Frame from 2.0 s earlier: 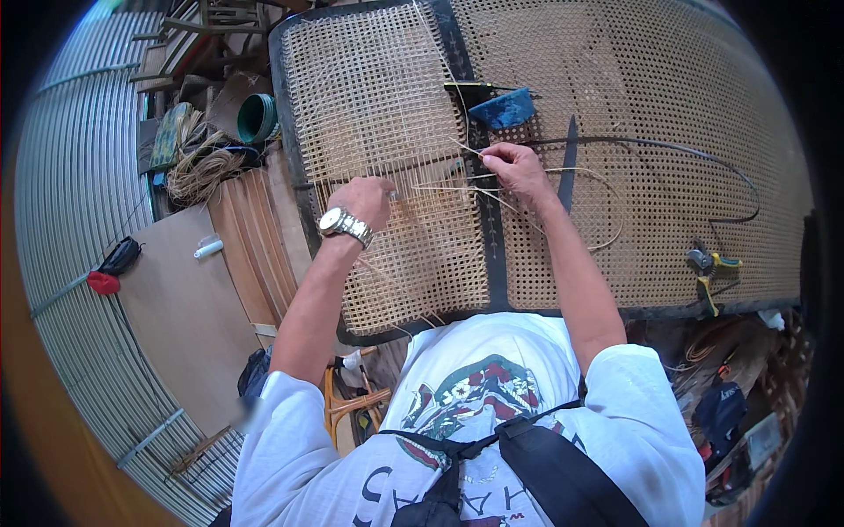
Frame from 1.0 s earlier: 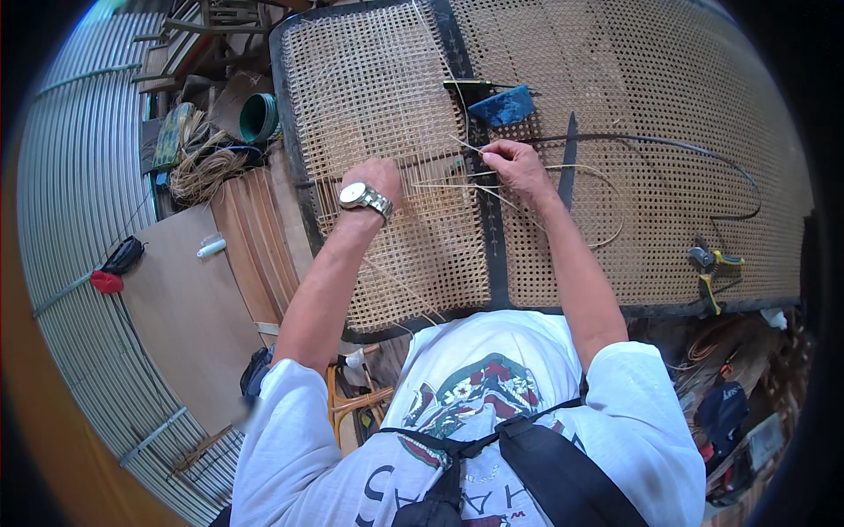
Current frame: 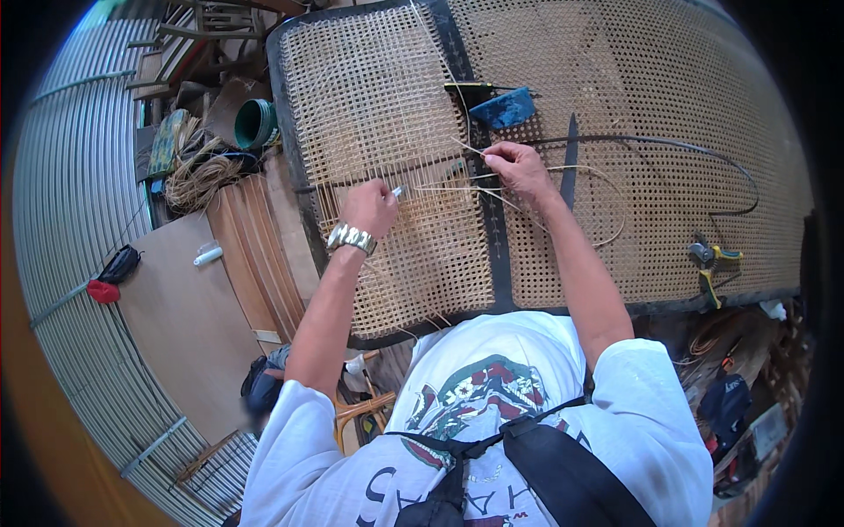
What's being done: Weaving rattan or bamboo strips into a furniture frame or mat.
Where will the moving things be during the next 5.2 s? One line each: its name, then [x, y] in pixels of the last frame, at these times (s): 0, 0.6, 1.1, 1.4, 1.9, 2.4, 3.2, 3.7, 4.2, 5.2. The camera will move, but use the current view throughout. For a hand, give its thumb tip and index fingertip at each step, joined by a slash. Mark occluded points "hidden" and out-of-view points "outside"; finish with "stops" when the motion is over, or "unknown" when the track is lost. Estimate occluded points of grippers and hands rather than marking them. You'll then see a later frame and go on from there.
thin rattan strip: [624, 216] [619, 219] [617, 211] [596, 211] [622, 211] [616, 216] [581, 233] [623, 215] stops
small flat metal weaving tool: [396, 194] [400, 192] [403, 189] [403, 187] [407, 187] [355, 195] [265, 216] [381, 190] hidden hidden
left hand: [392, 194]/[385, 196] [397, 190]/[385, 192] [399, 193]/[395, 189] [398, 180]/[394, 189] [393, 182]/[397, 192] [408, 173]/[394, 190] [266, 216]/[268, 219] [372, 191]/[373, 189] [375, 188]/[372, 190] [373, 192]/[369, 195]
right hand: [487, 160]/[484, 160] [459, 170]/[457, 170] [448, 180]/[447, 179] [429, 179]/[430, 179] [414, 181]/[421, 179] [423, 182]/[431, 177] [372, 176]/[366, 175] [488, 173]/[491, 175] stops

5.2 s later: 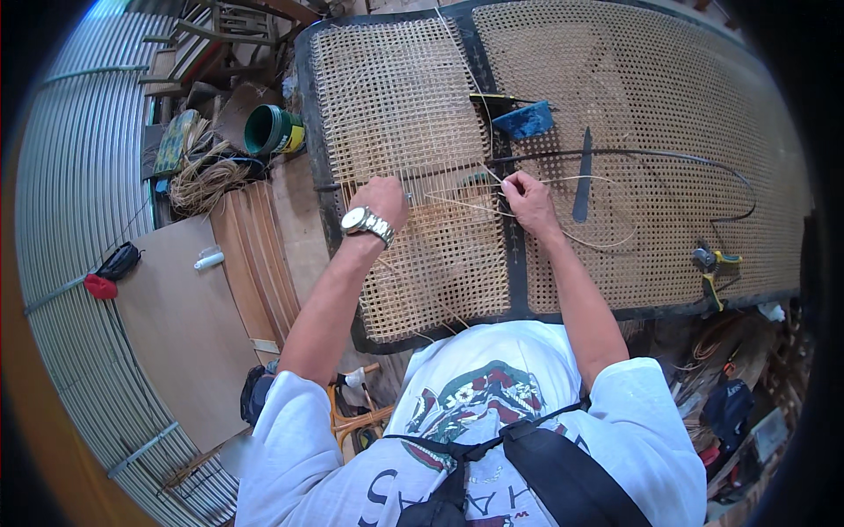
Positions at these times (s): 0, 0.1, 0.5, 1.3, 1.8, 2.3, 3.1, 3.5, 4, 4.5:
small flat metal weaving tool: hidden hidden [401, 198] [414, 192] [414, 189] [413, 190] [372, 199] [376, 194] [380, 187] [401, 184]
left hand: [394, 196]/[388, 199] [395, 194]/[387, 196] [398, 198]/[388, 200] [400, 191]/[393, 192] [409, 190]/[399, 191] [399, 195]/[397, 194] [370, 201]/[363, 204] [371, 203]/[362, 202] [379, 202]/[372, 190] [389, 195]/[382, 193]
right hand: [505, 183]/[506, 187] [504, 183]/[505, 186] [503, 184]/[505, 186] [507, 181]/[507, 185] [495, 182]/[496, 185] [461, 192]/[464, 193] [432, 182]/[446, 188] [427, 194]/[436, 192] [433, 188]/[433, 187] [425, 194]/[428, 192]

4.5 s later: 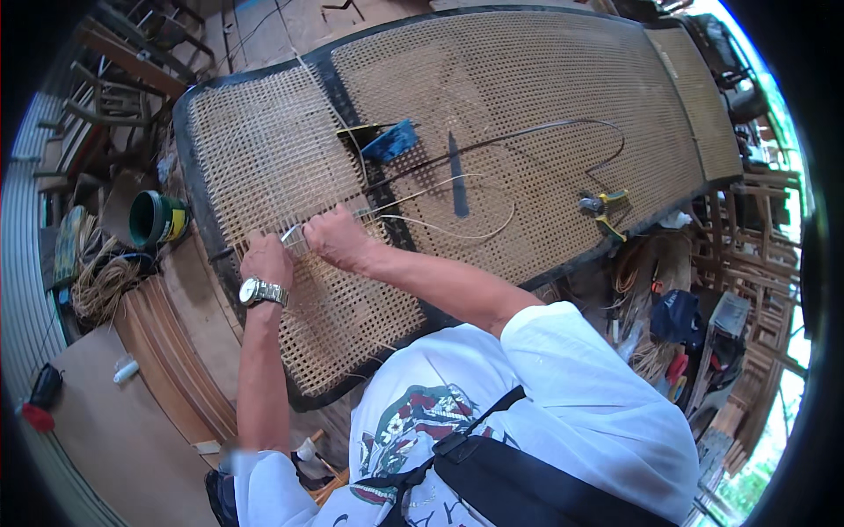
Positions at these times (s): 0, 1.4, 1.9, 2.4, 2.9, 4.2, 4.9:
thin rattan strip: [513, 211] [406, 199] [421, 198] [276, 259] [260, 272] [256, 274] [289, 252]
small flat metal weaving tool: [290, 233] [252, 264] [282, 244] [117, 367] [168, 284] hidden [386, 188]
left hand: [281, 247]/[275, 247] [251, 270]/[241, 266] [284, 259]/[271, 260] [141, 347]/[143, 355] [176, 298]/[163, 289] [172, 312]/[176, 305] [277, 261]/[267, 263]
right hand: [315, 237]/[317, 235] [449, 187]/[449, 174] [525, 164]/[528, 178] [422, 195]/[435, 196] [392, 220]/[389, 206] [376, 225]/[377, 221] [410, 197]/[399, 189]

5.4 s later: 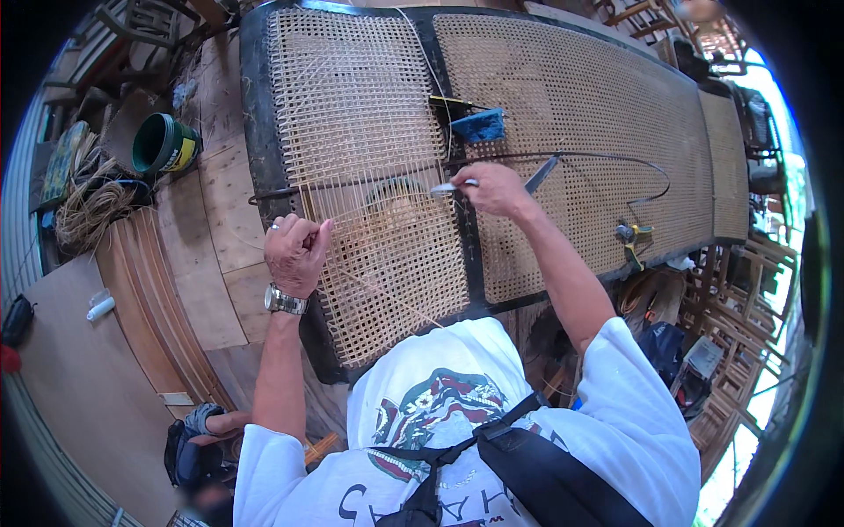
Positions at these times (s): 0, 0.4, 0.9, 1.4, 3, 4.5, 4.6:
thin rattan strip: [346, 215] [344, 216] [338, 220] [340, 221] [325, 225] [339, 215] [338, 215]
small flat metal weaving tool: [450, 187] [446, 164] [422, 167] [403, 195] [416, 186] [408, 188] [408, 192]
left hand: [330, 222]/[312, 239] [331, 224]/[316, 239] [330, 227]/[316, 242] [326, 227]/[311, 243] [398, 223]/[397, 173] [323, 225]/[317, 206] [323, 220]/[320, 203]
right hand: [468, 183]/[457, 178] [469, 177]/[454, 167] [450, 184]/[431, 176] [422, 192]/[409, 187] [405, 191]/[405, 187] [388, 199]/[390, 195] [389, 202]/[390, 197]

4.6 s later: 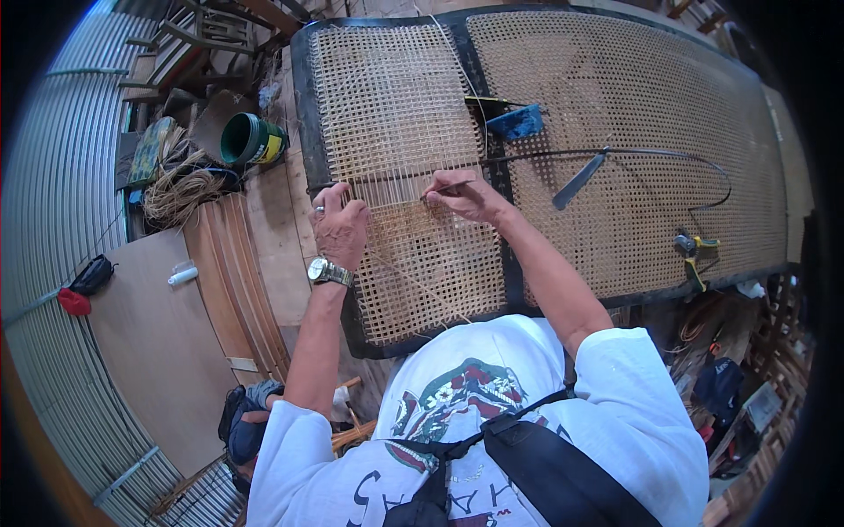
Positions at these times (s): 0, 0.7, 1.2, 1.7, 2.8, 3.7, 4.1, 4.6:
thin rattan strip: [378, 207] [371, 220] [368, 222] [368, 215] [355, 217] [362, 214] [360, 217] [366, 214]
small flat metal weaving tool: [447, 188] [443, 192] [449, 186] [440, 198] [461, 189] [483, 178] [471, 182] [485, 175]
left hand: [366, 210]/[362, 195] [350, 227]/[341, 240] [351, 229]/[340, 243] [348, 221]/[337, 233] [448, 218]/[447, 168] [456, 219]/[457, 167] [451, 221]/[454, 171] [461, 220]/[474, 169]
right hand: [428, 197]/[431, 193] [426, 198]/[428, 197] [423, 196]/[426, 195] [423, 204]/[420, 201] [453, 197]/[447, 191] [461, 189]/[458, 183] [459, 195]/[457, 191] [470, 186]/[469, 181]

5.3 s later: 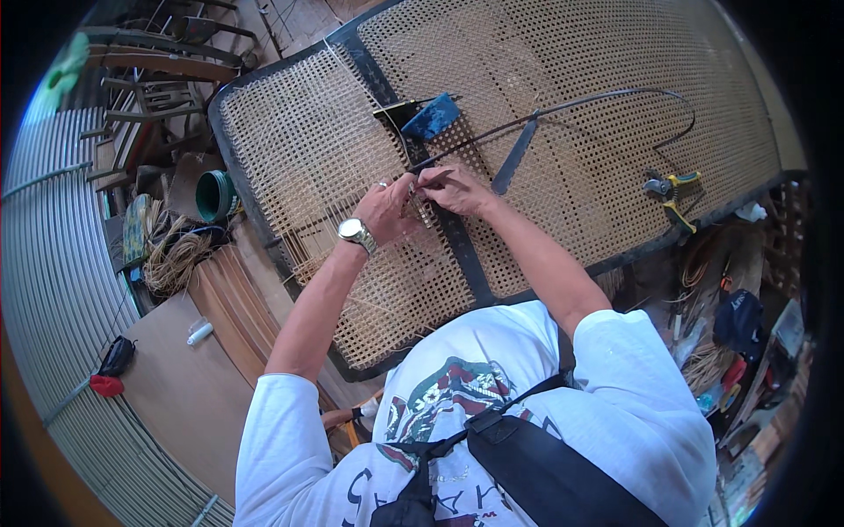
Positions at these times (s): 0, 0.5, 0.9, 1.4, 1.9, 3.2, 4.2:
small flat metal weaving tool: [434, 179] [435, 191] [448, 177] [423, 220] [275, 295] [289, 277] [324, 241]
blue block: [431, 117] [431, 117] [431, 117] [431, 117] [426, 123] [457, 168] [457, 168]
left hand: [417, 226]/[413, 179] [420, 231]/[413, 183] [429, 235]/[412, 184] [436, 275]/[420, 251] [285, 283]/[283, 283] [295, 272]/[290, 270] [327, 239]/[307, 223]
right hand: [419, 192]/[421, 187] [424, 199]/[423, 195] [426, 188]/[426, 186] [436, 250]/[440, 248] [443, 129]/[421, 105] [386, 194]/[388, 177] outside

